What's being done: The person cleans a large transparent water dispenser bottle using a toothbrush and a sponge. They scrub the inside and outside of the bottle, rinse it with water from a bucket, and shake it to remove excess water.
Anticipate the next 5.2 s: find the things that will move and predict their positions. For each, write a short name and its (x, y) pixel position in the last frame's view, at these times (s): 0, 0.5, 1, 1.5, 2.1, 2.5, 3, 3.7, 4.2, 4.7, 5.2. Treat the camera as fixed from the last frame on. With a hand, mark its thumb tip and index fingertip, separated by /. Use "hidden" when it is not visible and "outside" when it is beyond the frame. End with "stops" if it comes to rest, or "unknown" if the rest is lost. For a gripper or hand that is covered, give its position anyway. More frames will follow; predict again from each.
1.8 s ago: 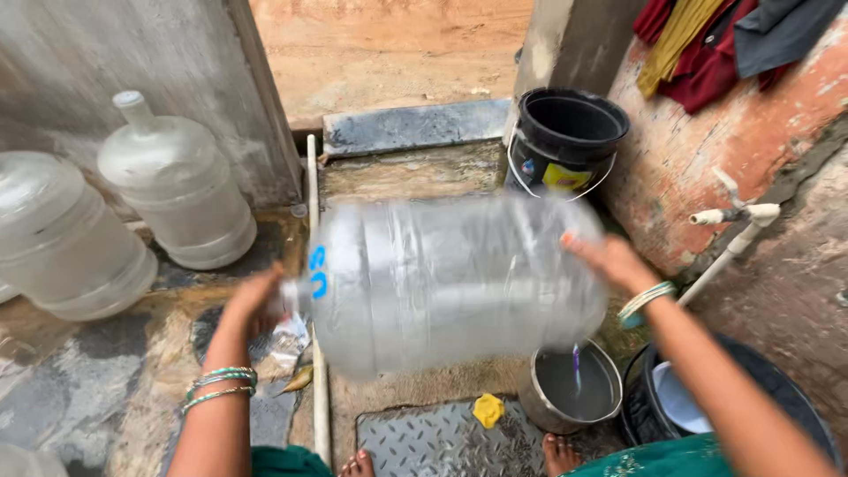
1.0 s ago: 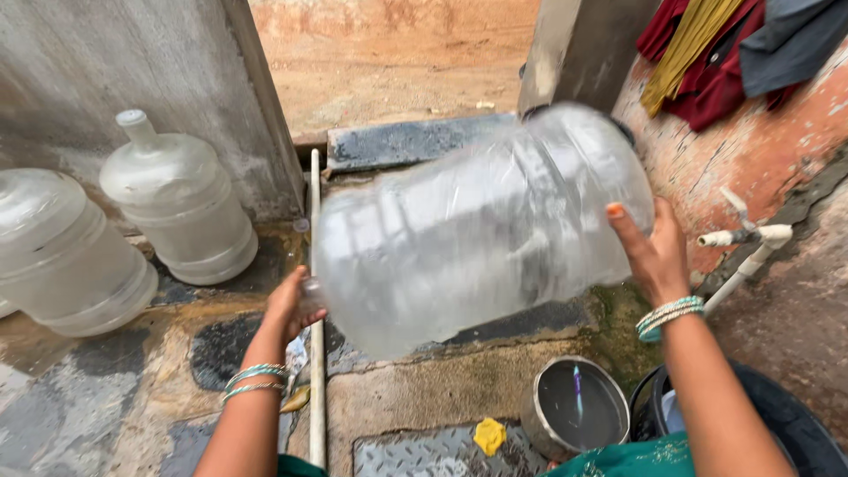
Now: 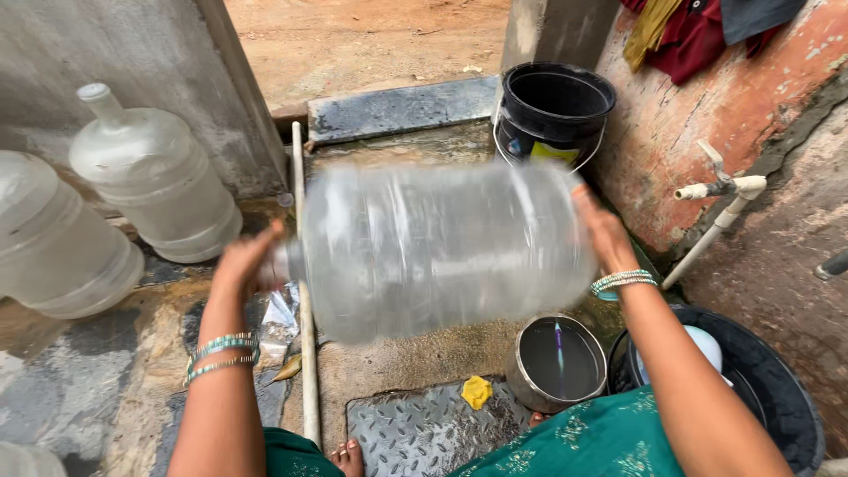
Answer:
large transparent water bottle with blue lettering: (444, 249) (406, 126) (445, 291) (416, 196) (437, 319) (441, 167) (442, 314) (434, 227) (438, 174) (429, 256) (434, 155)
left hand: (275, 233)/(271, 250) (139, 226)/(126, 208) (277, 263)/(287, 289) (199, 232)/(193, 225) (282, 284)/(283, 321) (204, 216)/(209, 216) (293, 285)/(292, 321) (239, 235)/(257, 253) (216, 218)/(206, 203) (228, 227)/(244, 237) (215, 230)/(215, 218)
right hand: (584, 198)/(571, 227) (661, 175)/(629, 150) (561, 223)/(573, 246) (672, 203)/(603, 181) (540, 240)/(549, 259) (669, 175)/(639, 148) (545, 234)/(549, 253) (621, 198)/(600, 187) (664, 173)/(644, 167) (595, 218)/(577, 212) (642, 192)/(637, 151)

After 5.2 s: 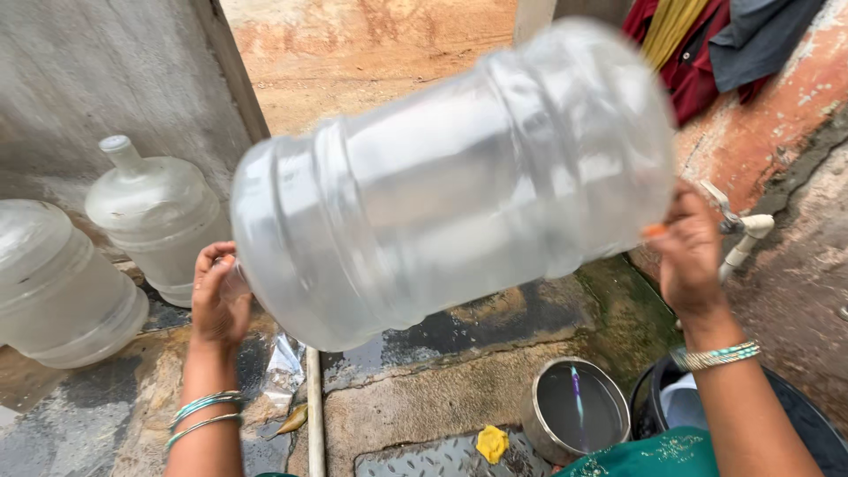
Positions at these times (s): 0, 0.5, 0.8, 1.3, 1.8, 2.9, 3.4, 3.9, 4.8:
large transparent water bottle with blue lettering: (448, 188) (450, 285) (443, 298) (446, 224) (449, 294) (444, 223) (449, 235) (437, 258) (456, 343)
left hand: (228, 261)/(229, 249) (262, 275)/(281, 300) (271, 280)/(274, 292) (205, 245)/(229, 244) (268, 275)/(271, 289) (233, 266)/(225, 253) (241, 263)/(248, 279) (228, 274)/(238, 268) (293, 306)/(292, 333)
right hand: (656, 226)/(647, 186) (606, 241)/(594, 243) (561, 252)/(569, 268) (658, 223)/(611, 206) (585, 249)/(575, 251) (639, 230)/(637, 205) (650, 239)/(617, 220) (613, 238)/(601, 237) (573, 284)/(592, 306)

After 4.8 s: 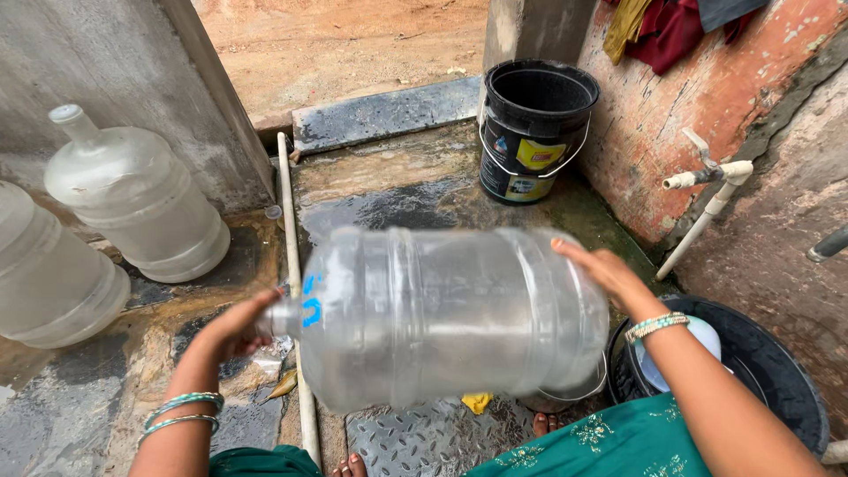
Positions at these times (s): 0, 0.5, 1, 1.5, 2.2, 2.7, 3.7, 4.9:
large transparent water bottle with blue lettering: (445, 315) (441, 204) (429, 313) (449, 173) (415, 236) (434, 188) (445, 180) (421, 196)
left hand: (277, 285)/(279, 313) (176, 243)/(173, 244) (261, 279)/(261, 314) (180, 234)/(182, 240) (212, 253)/(211, 251) (205, 233)/(214, 237) (186, 225)/(184, 227) (175, 226)/(195, 237)
right hand: (561, 251)/(580, 273) (657, 184)/(605, 173) (535, 245)/(537, 260) (650, 163)/(627, 135) (564, 207)/(562, 203) (630, 174)/(599, 159) (621, 174)/(588, 159) (625, 180)/(590, 170)

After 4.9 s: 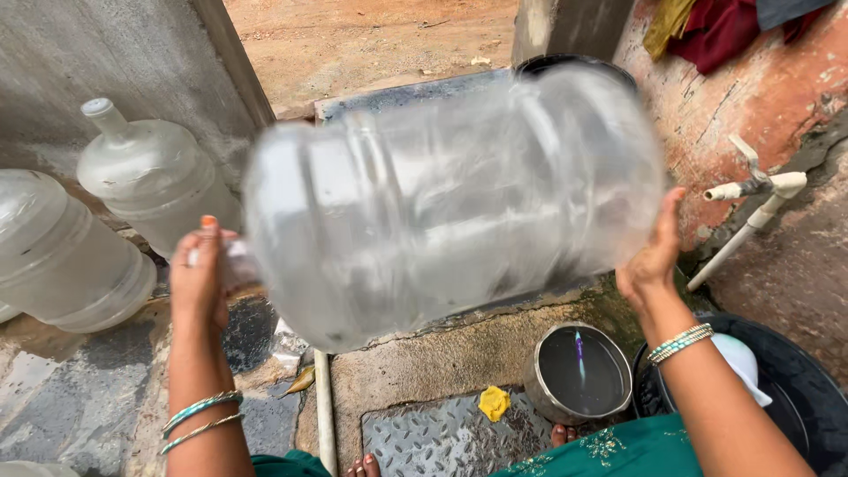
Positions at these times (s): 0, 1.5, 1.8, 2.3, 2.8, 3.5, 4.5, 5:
large transparent water bottle with blue lettering: (450, 207) (446, 294) (472, 127) (455, 284) (452, 150) (449, 339) (455, 283) (403, 140)
left hand: (201, 230)/(221, 241) (267, 269)/(268, 285) (152, 264)/(148, 240) (265, 262)/(281, 299) (157, 272)/(136, 250) (286, 298)/(282, 340) (287, 269)/(293, 293) (105, 277)/(98, 269)
right hand: (677, 197)/(635, 182) (566, 237)/(576, 264) (802, 183)/(742, 157) (596, 229)/(581, 254) (742, 204)/(740, 174) (561, 260)/(560, 276) (606, 222)/(589, 222) (700, 190)/(683, 157)

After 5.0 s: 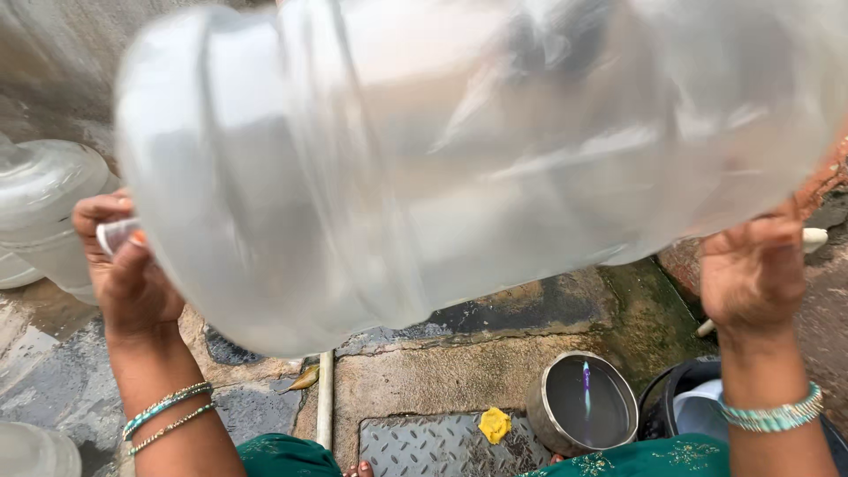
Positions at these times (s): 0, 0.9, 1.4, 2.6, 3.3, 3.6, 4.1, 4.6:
large transparent water bottle with blue lettering: (464, 135) (462, 270) (495, 191) (477, 245) (504, 182) (468, 217) (462, 253) (478, 222)
left hand: (149, 230)/(142, 221) (274, 243)/(277, 247) (239, 210)/(247, 220) (258, 222)/(284, 247) (204, 216)/(202, 215) (233, 219)/(241, 228) (268, 227)/(265, 231) (231, 228)/(231, 230)
right hand: (758, 225)/(742, 189) (615, 251)/(618, 248) (731, 227)/(680, 195) (689, 240)/(635, 235) (719, 237)/(694, 199) (673, 234)/(641, 207) (613, 234)/(620, 236) (711, 245)/(667, 213)

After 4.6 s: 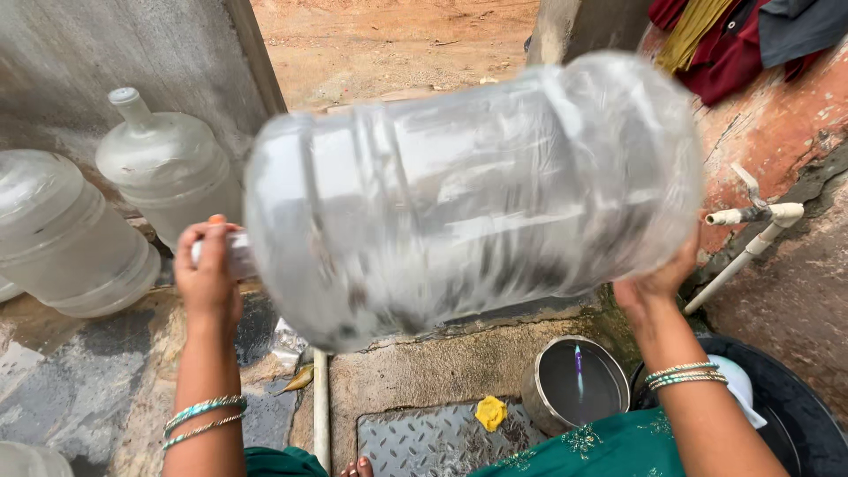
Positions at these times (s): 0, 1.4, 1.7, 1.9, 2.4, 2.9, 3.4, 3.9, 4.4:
large transparent water bottle with blue lettering: (466, 205) (461, 336) (467, 197) (503, 193) (466, 299) (481, 149) (450, 284) (462, 157) (455, 278)
left hand: (219, 227)/(219, 230) (304, 287)/(304, 323) (209, 238)/(205, 223) (160, 249)/(161, 251) (305, 253)/(308, 284) (184, 213)/(167, 202) (281, 256)/(292, 289) (185, 234)/(172, 216) (271, 252)/(285, 270)
right hand: (693, 212)/(649, 185) (559, 261)/(571, 284) (683, 218)/(666, 192) (714, 211)/(680, 177) (600, 249)/(590, 265) (719, 211)/(701, 156) (584, 239)/(584, 248) (755, 211)/(696, 188) (597, 229)/(586, 233)

